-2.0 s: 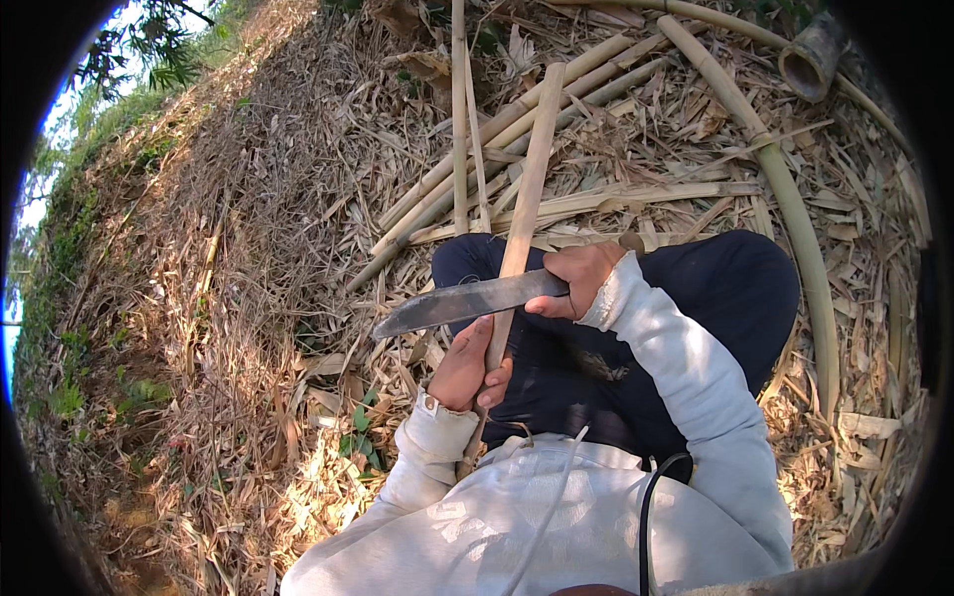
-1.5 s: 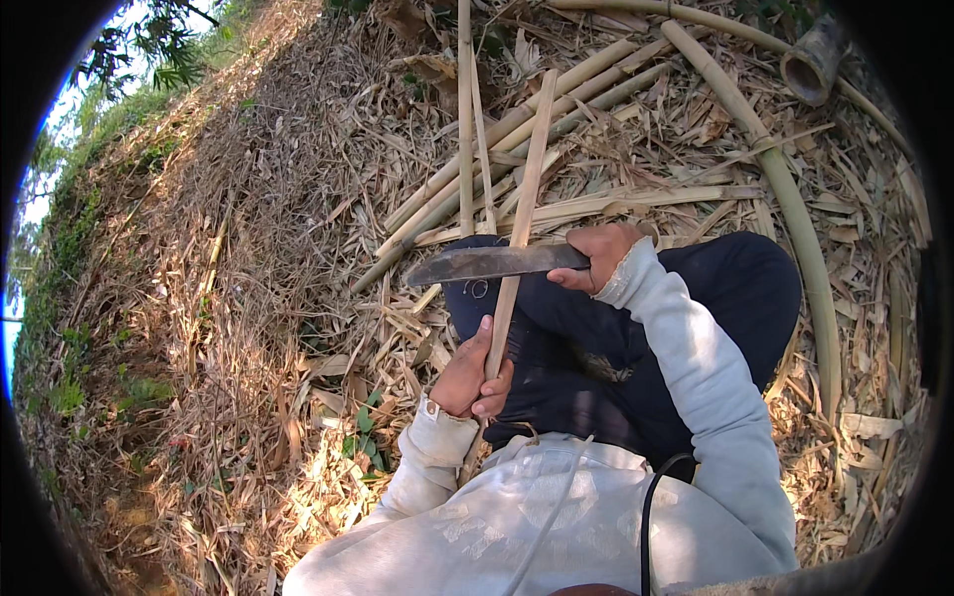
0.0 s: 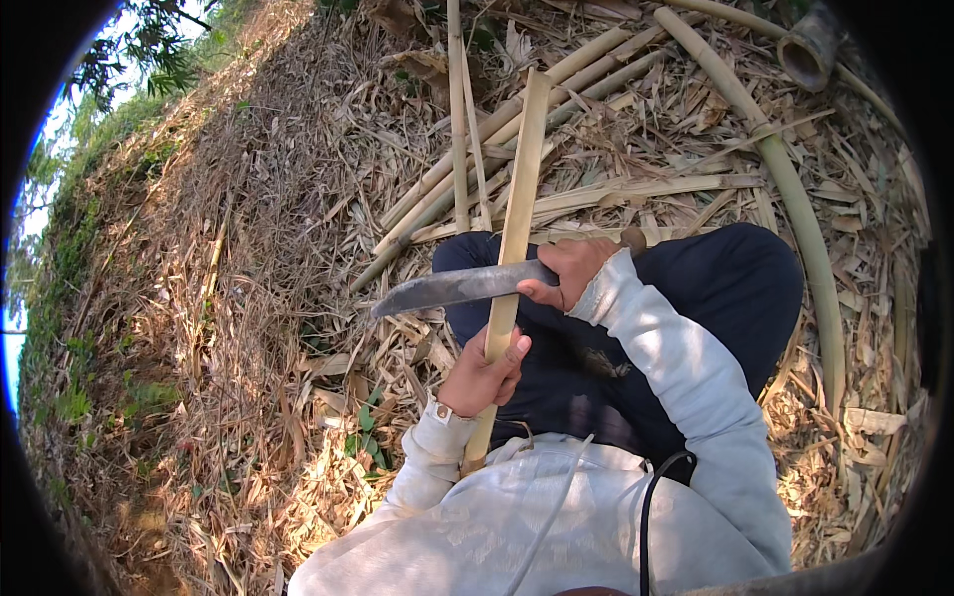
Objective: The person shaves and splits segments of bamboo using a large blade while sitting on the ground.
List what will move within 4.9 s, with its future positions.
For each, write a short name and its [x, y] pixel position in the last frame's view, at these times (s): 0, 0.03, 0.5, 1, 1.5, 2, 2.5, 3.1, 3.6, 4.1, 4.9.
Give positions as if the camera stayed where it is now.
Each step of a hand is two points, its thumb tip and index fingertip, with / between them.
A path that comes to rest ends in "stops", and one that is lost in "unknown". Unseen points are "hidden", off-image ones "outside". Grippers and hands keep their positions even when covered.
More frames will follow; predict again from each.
large machete with wooden handle: [499, 280] [504, 257] [500, 277] [537, 162] [562, 141] [621, 145] [651, 136] [510, 215] [537, 206] [532, 215] [541, 194]
split bamboo strip with forked end: [508, 268] [507, 283] [504, 268] [508, 314] [509, 320] [531, 310] [524, 308] [509, 183] [319, 147] [342, 220] [392, 299]
left hand: [526, 342]/[514, 354] [528, 344]/[513, 355] [534, 358]/[509, 356] [528, 391]/[501, 386] [522, 403]/[502, 411] [518, 364]/[535, 349] [489, 374]/[496, 395] [481, 224]/[507, 242] [316, 164]/[344, 141] [322, 239]/[355, 199] [396, 317]/[378, 280]
right hand: [521, 279]/[557, 264] [525, 267]/[561, 252] [530, 263]/[565, 256] [551, 216]/[584, 232] [586, 167]/[603, 203] [580, 183]/[593, 194] [617, 146]/[616, 181] [528, 254]/[556, 259] [520, 278]/[565, 273] [519, 283]/[531, 233] [565, 252]/[573, 225]

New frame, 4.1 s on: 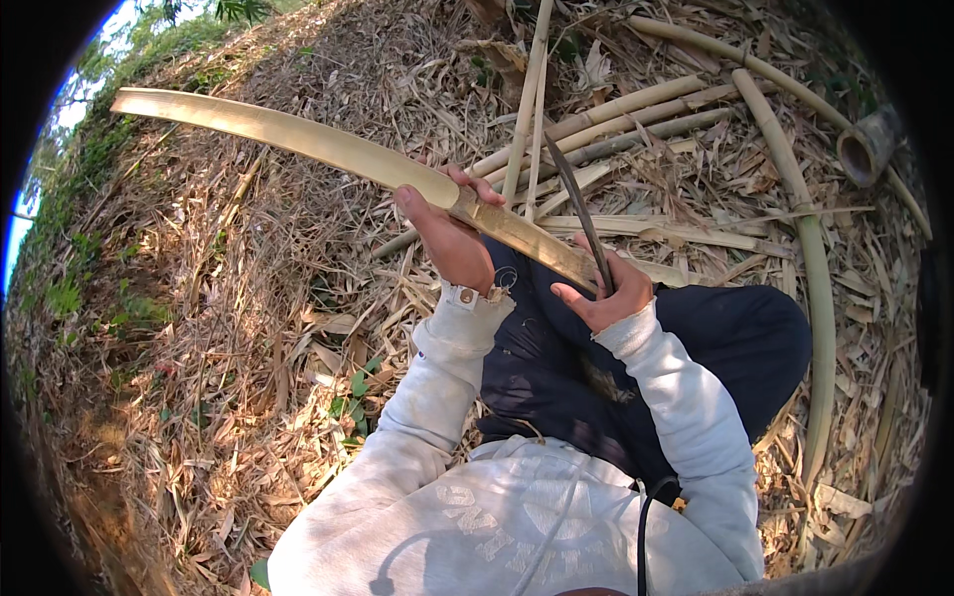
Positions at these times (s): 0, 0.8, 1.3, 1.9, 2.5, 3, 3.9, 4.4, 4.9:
large machete with wooden handle: [587, 226] [599, 210] [555, 267] [533, 295] [556, 280] [529, 282] [680, 142] [554, 276] [583, 234]
split bamboo strip with forked end: [410, 179] [435, 269] [517, 316] [539, 325] [539, 305] [530, 310] [490, 315] [539, 311] [509, 346]
left hand: [390, 190]/[430, 162] [432, 288]/[427, 247] [524, 311]/[532, 322] [541, 305]/[554, 323] [539, 281]/[551, 308] [558, 324]/[551, 313] [499, 284]/[517, 324] [536, 302]/[545, 334] [518, 325]/[522, 356]
right hand: [559, 287]/[582, 243] [607, 269]/[621, 247] [573, 291]/[595, 265] [540, 320]/[576, 295] [564, 306]/[605, 277] [543, 310]/[586, 302] [675, 186]/[665, 224] [577, 286]/[615, 279] [588, 255]/[628, 261]

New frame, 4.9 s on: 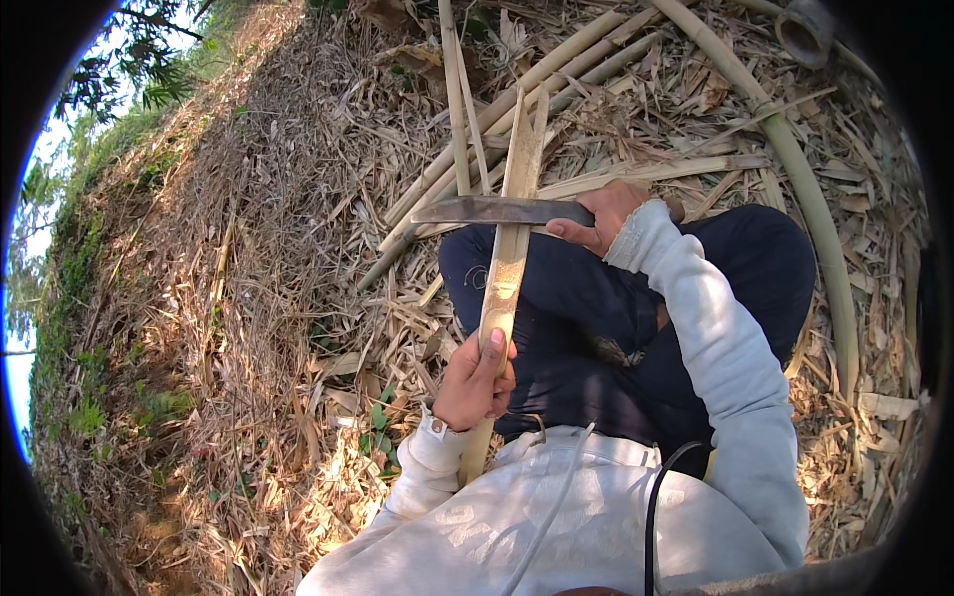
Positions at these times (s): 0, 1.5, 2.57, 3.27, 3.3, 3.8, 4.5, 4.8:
large machete with wooden handle: [537, 212] [538, 167] [521, 183] [522, 204] [509, 241] [506, 318] [546, 164] [597, 83]
split bamboo strip with forked end: [492, 350] [498, 366] [466, 367] [488, 317] [490, 314] [499, 310] [502, 386] [493, 408]
left hand: [493, 327]/[509, 355] [531, 354]/[506, 358] [449, 333]/[491, 346] [455, 272]/[501, 301] [459, 272]/[505, 301] [475, 269]/[515, 318] [486, 333]/[511, 385] [482, 360]/[507, 395]
right hand: [545, 234]/[595, 224] [543, 225]/[580, 227] [541, 201]/[572, 210] [559, 243]/[581, 225] [545, 270]/[572, 240] [532, 334]/[570, 277] [571, 216]/[604, 205] [614, 131]/[634, 154]

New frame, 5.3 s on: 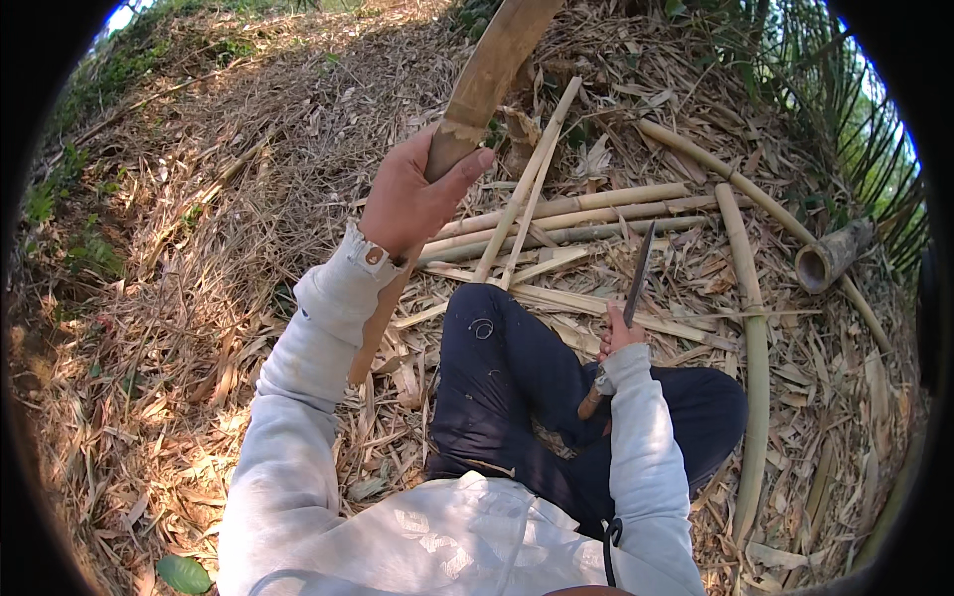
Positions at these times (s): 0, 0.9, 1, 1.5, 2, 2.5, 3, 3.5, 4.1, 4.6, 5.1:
large machete with wooden handle: [635, 291] [634, 292] [642, 286] [632, 277] [609, 273] [623, 348] [572, 404] [559, 296] [621, 295] [596, 308] [641, 322]
split bamboo strip with forked end: [437, 179] [410, 155] [435, 167] [519, 276] [516, 284] [517, 244] [536, 217] [550, 238] [584, 245] [579, 257] [587, 254]
left hand: [490, 154]/[476, 157] [314, 141]/[426, 140] [331, 160]/[442, 154] [462, 295]/[535, 263] [309, 216]/[356, 237] [341, 150]/[390, 193] [420, 138]/[449, 179] [441, 182]/[473, 219] [488, 199]/[515, 241] [501, 218]/[523, 258] [518, 218]/[537, 257]
right hand: [613, 300]/[613, 325] [595, 310]/[599, 320] [590, 311]/[600, 315] [591, 313]/[612, 291] [580, 313]/[595, 288] [610, 363]/[606, 361] [560, 437]/[574, 402] [573, 365]/[583, 337] [592, 365]/[592, 345] [592, 367]/[592, 353] [622, 376]/[616, 368]

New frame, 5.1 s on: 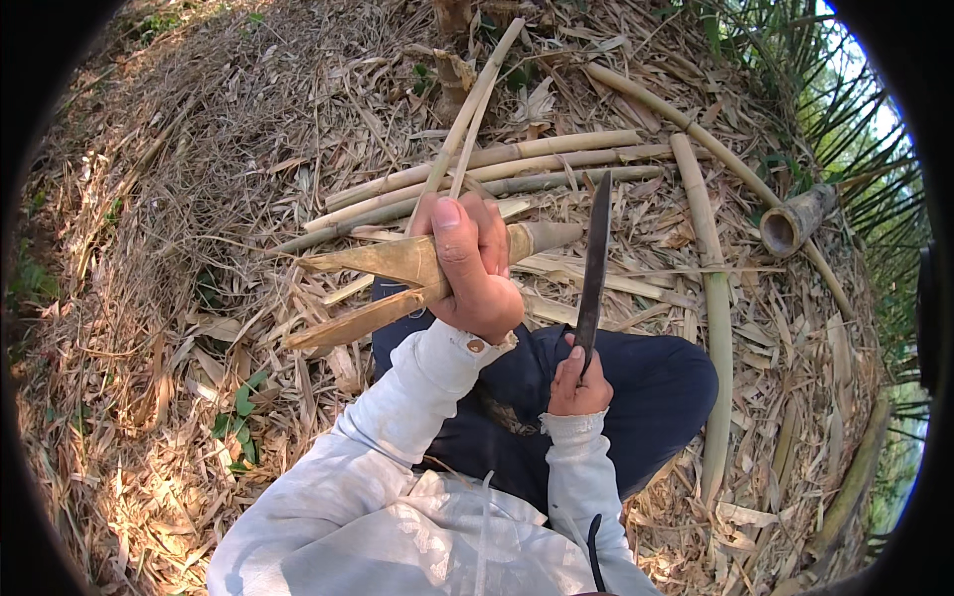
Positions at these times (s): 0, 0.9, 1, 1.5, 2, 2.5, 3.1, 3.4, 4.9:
large machete with wooden handle: [592, 291] [583, 296] [560, 304] [515, 298] [554, 307] [502, 303] [539, 303] [514, 313] [479, 355]
split bamboo strip with forked end: [534, 238] [516, 244] [521, 244] [494, 238] [506, 240] [484, 250] [433, 291] [440, 288] [495, 330]
left hand: [432, 196]/[464, 243] [385, 204]/[422, 230] [397, 206]/[431, 232] [367, 201]/[408, 225] [380, 203]/[422, 229] [315, 247]/[361, 264] [182, 382]/[277, 314] [171, 405]/[210, 284] [242, 463]/[281, 443]
right hand: [574, 354]/[566, 342] [554, 361]/[544, 349] [534, 359]/[529, 346] [521, 354]/[519, 346] [537, 357]/[530, 349] [514, 356]/[511, 352] [528, 349]/[521, 347] [513, 359]/[510, 353] [513, 423]/[529, 414]

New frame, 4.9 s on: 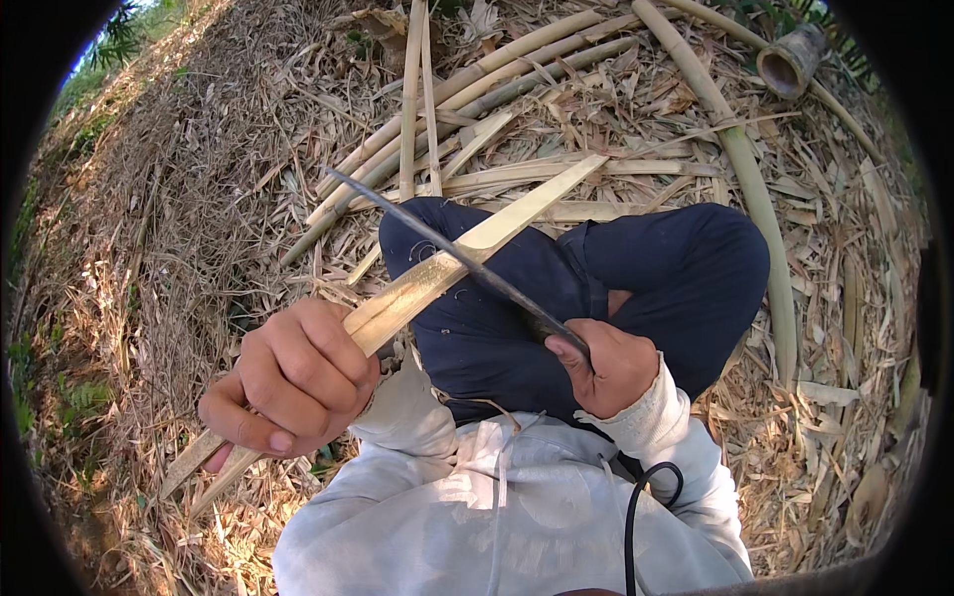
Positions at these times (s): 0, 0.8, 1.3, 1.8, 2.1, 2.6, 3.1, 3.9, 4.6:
large machete with wooden handle: [492, 280] [482, 301] [484, 237] [487, 232] [488, 224] [520, 191] [523, 198] [525, 208] [554, 211]
split bamboo strip with forked end: [470, 249] [480, 247] [365, 269] [427, 207] [401, 211] [384, 148] [351, 169] [264, 556] [559, 159]
left hand: [245, 472]/[275, 441] [286, 492]/[257, 430] [174, 546]/[159, 523] [159, 435]/[126, 378] [156, 352]/[153, 310] [150, 170]/[164, 158] [150, 189]/[164, 185] unknown
right hand: [549, 344]/[566, 329] [561, 327]/[578, 325] [528, 290]/[543, 291] [514, 290]/[525, 289] [516, 279]/[525, 281] [524, 216]/[537, 231] [526, 228]/[542, 245] [531, 265]/[541, 272] [555, 250]/[553, 252]

